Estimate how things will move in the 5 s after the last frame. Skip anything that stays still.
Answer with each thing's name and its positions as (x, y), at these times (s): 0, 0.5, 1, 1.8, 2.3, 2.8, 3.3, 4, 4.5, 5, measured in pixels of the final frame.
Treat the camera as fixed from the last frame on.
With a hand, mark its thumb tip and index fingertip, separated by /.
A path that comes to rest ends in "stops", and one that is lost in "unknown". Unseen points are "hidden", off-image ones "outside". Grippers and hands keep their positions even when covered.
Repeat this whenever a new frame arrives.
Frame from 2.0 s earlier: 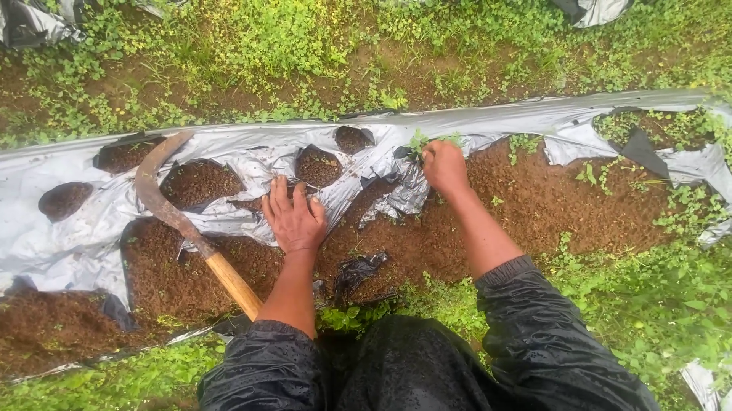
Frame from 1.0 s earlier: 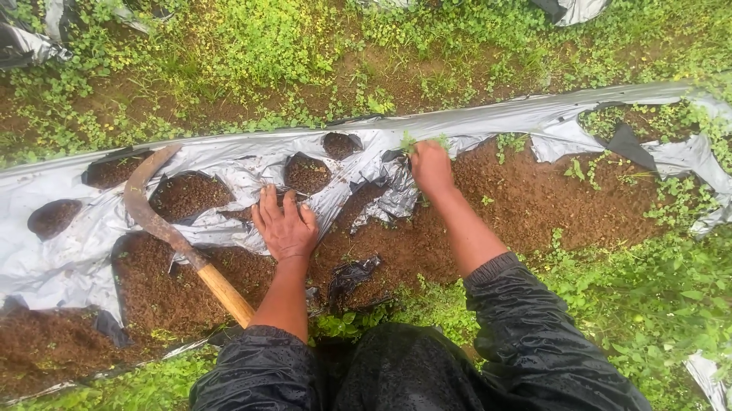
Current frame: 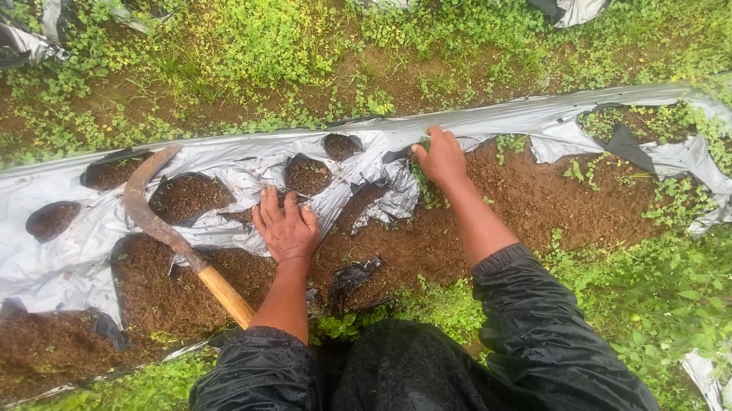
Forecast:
right hand: (416, 149)/(427, 136) (424, 158)/(424, 160) (429, 172)/(430, 171) (437, 161)/(430, 158) (430, 167)/(424, 157) (403, 186)/(416, 172) (408, 179)/(420, 144) (426, 160)/(417, 152) (436, 158)/(419, 147) (429, 156)/(421, 148)

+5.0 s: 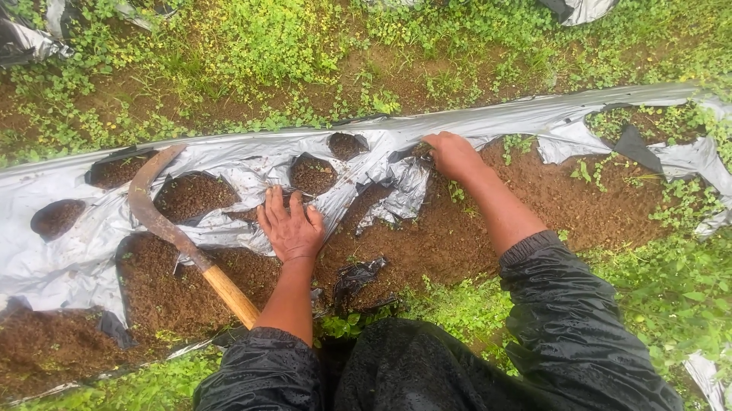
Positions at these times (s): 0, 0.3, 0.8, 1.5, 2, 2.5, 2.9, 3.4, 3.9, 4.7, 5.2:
leafy green weed clump: (424, 151) (425, 151) (431, 149) (428, 150) (428, 150) (422, 148) (424, 149) hidden hidden (434, 151) (439, 149)
right hand: (434, 155)/(425, 147) (430, 160)/(420, 144) (431, 170)/(432, 173) (426, 163)/(429, 137) (427, 159)/(429, 148) (426, 164)/(424, 148) (426, 166)/(427, 146) (428, 155)/(423, 150) (427, 155)/(422, 154) (449, 157)/(445, 161) (452, 153)/(445, 154)

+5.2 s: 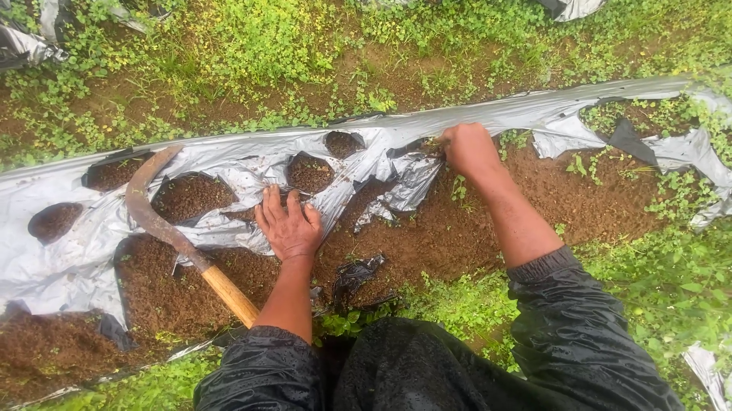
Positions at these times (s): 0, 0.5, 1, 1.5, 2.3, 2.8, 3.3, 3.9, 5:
leafy green weed clump: (436, 145) (467, 134) (503, 269) hidden hidden hidden hidden hidden hidden
small bunch of weed sprigs: hidden hidden hidden hidden (416, 148) (414, 145) (419, 151) (423, 147) (432, 138)
left hand: (307, 205)/(294, 191) (306, 206)/(293, 193) (303, 202)/(293, 192) (293, 195)/(284, 186) (305, 203)/(294, 191) stops
right hand: (448, 149)/(442, 150) (478, 146)/(471, 135) (508, 288)/(510, 275) (525, 353)/(528, 345) (420, 158)/(428, 150) (405, 155)/(415, 146) (413, 156)/(414, 159) (422, 152)/(426, 152) (423, 142)/(429, 146)

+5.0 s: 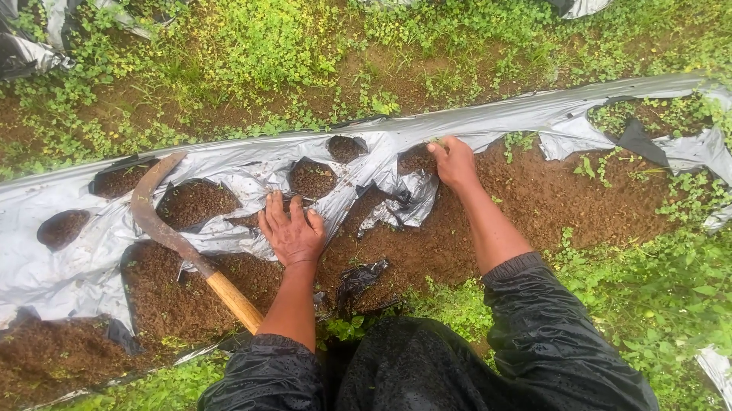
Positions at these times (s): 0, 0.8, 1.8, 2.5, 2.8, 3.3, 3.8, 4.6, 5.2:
small bunch of weed sprigs: (436, 143) (432, 146) (424, 140) (477, 158) (473, 163) hidden hidden hidden hidden
right hand: (427, 147)/(433, 151) (430, 157)/(433, 161) (418, 145)/(421, 143) (475, 163)/(475, 160) (467, 172)/(457, 159) (457, 168)/(455, 156) (453, 164)/(454, 154) (447, 167)/(448, 164) (433, 157)/(436, 154)

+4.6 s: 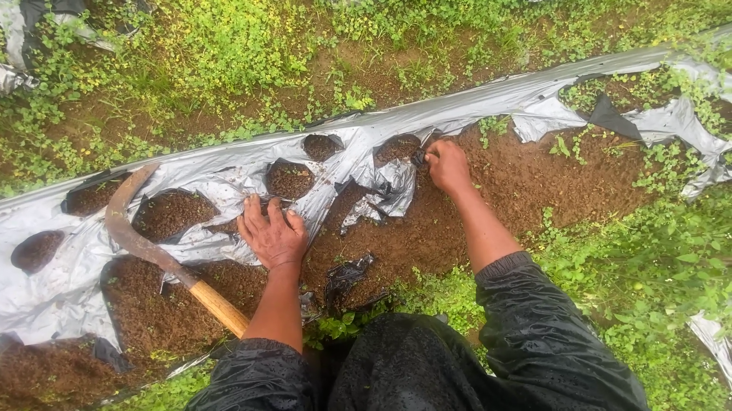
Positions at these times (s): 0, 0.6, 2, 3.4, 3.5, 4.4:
right hand: (426, 157)/(427, 154) (410, 148)/(413, 145) (417, 178)/(421, 169) (443, 202)/(448, 204) (457, 201)/(456, 203) (453, 207)/(458, 205)

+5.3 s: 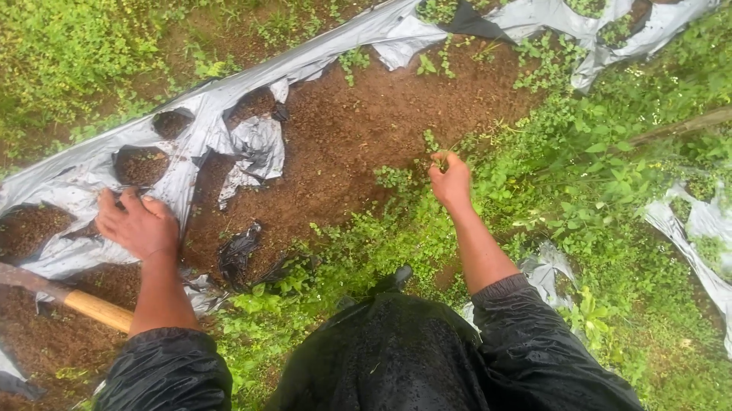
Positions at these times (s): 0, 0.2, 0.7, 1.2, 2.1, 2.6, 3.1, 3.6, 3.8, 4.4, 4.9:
small bunch of weed sprigs: (440, 163) (449, 162) (425, 122) (374, 63) hidden hidden hidden hidden hidden hidden hidden
small round-leaved weed: (352, 62) (352, 62) (352, 62) (352, 62) (353, 62) (351, 70) (351, 63) (346, 58) (346, 60) (367, 59) (356, 72)
left hand: (144, 200)/(132, 191) (142, 200)/(129, 192) (280, 102)/(265, 89) (276, 105)/(260, 90) (277, 105)/(261, 97) (277, 105)/(263, 98) stops
right hand: (434, 169)/(432, 159) (442, 167)/(438, 159) (418, 132)/(412, 129) (372, 70)/(368, 59) (354, 71)/(359, 59) (358, 72)/(360, 75) (350, 70)/(357, 72) (342, 68)/(348, 62) (347, 63)/(349, 69) (365, 69)/(364, 67) (357, 79)/(367, 80)

